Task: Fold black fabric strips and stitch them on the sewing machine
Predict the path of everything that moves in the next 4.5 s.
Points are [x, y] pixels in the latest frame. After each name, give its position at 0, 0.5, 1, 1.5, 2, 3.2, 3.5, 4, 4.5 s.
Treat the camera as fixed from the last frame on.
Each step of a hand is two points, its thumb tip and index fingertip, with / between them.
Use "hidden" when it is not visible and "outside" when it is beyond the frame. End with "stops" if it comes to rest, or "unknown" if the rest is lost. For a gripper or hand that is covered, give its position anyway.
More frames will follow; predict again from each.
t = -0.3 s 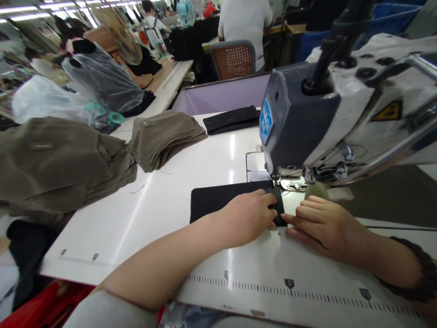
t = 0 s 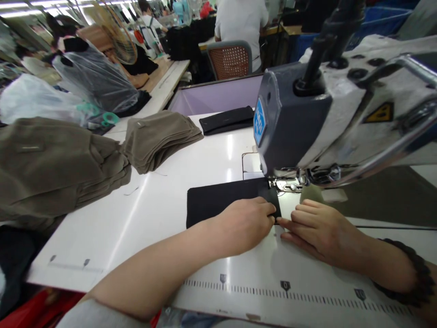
black folded fabric strip: [229, 198] [229, 184] [225, 175] [214, 169] [247, 196] [250, 172] [249, 170] [249, 164] [246, 156]
left hand: [269, 228]/[267, 230] [267, 206]/[267, 204] [262, 190]/[264, 190] [232, 174]/[243, 165] [221, 184]/[224, 162] [265, 202]/[268, 191] [265, 200]/[267, 189] [268, 202]/[267, 200] [264, 189]/[266, 188]
right hand: [284, 233]/[280, 227] [282, 215]/[276, 205] [281, 215]/[275, 203] [283, 214]/[276, 204] [284, 215]/[277, 205] [281, 216]/[274, 205] [281, 215]/[274, 203] [280, 216]/[274, 205] [279, 210]/[272, 198]

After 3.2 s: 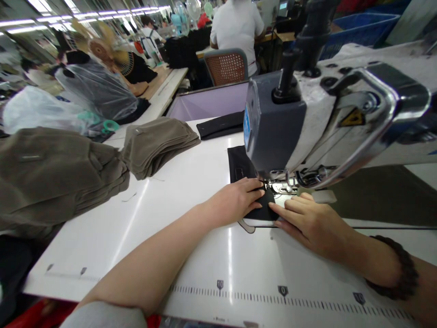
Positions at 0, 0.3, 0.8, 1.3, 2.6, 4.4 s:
black folded fabric strip: [246, 175] [246, 173] [244, 168] [241, 159] [221, 200] [225, 183]
left hand: [262, 205]/[265, 194] [261, 203]/[264, 192] [263, 205]/[263, 203] [260, 192]/[263, 191] [263, 215]/[259, 212] [260, 203]/[265, 202]

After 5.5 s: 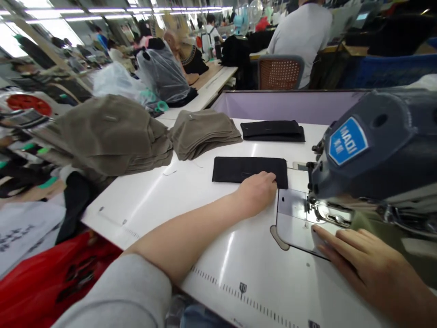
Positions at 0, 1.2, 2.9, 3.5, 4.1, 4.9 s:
black folded fabric strip: [249, 169] [262, 150] stops
olive fabric panel with black lining: hidden outside hidden outside [297, 300] [290, 253]
left hand: [271, 188]/[270, 192] [278, 263]/[299, 259] [306, 311]/[338, 298] [250, 315]/[262, 323] [226, 274]/[234, 271] [236, 234]/[237, 232]
right hand: [324, 251]/[313, 230] [409, 272]/[407, 276] unknown

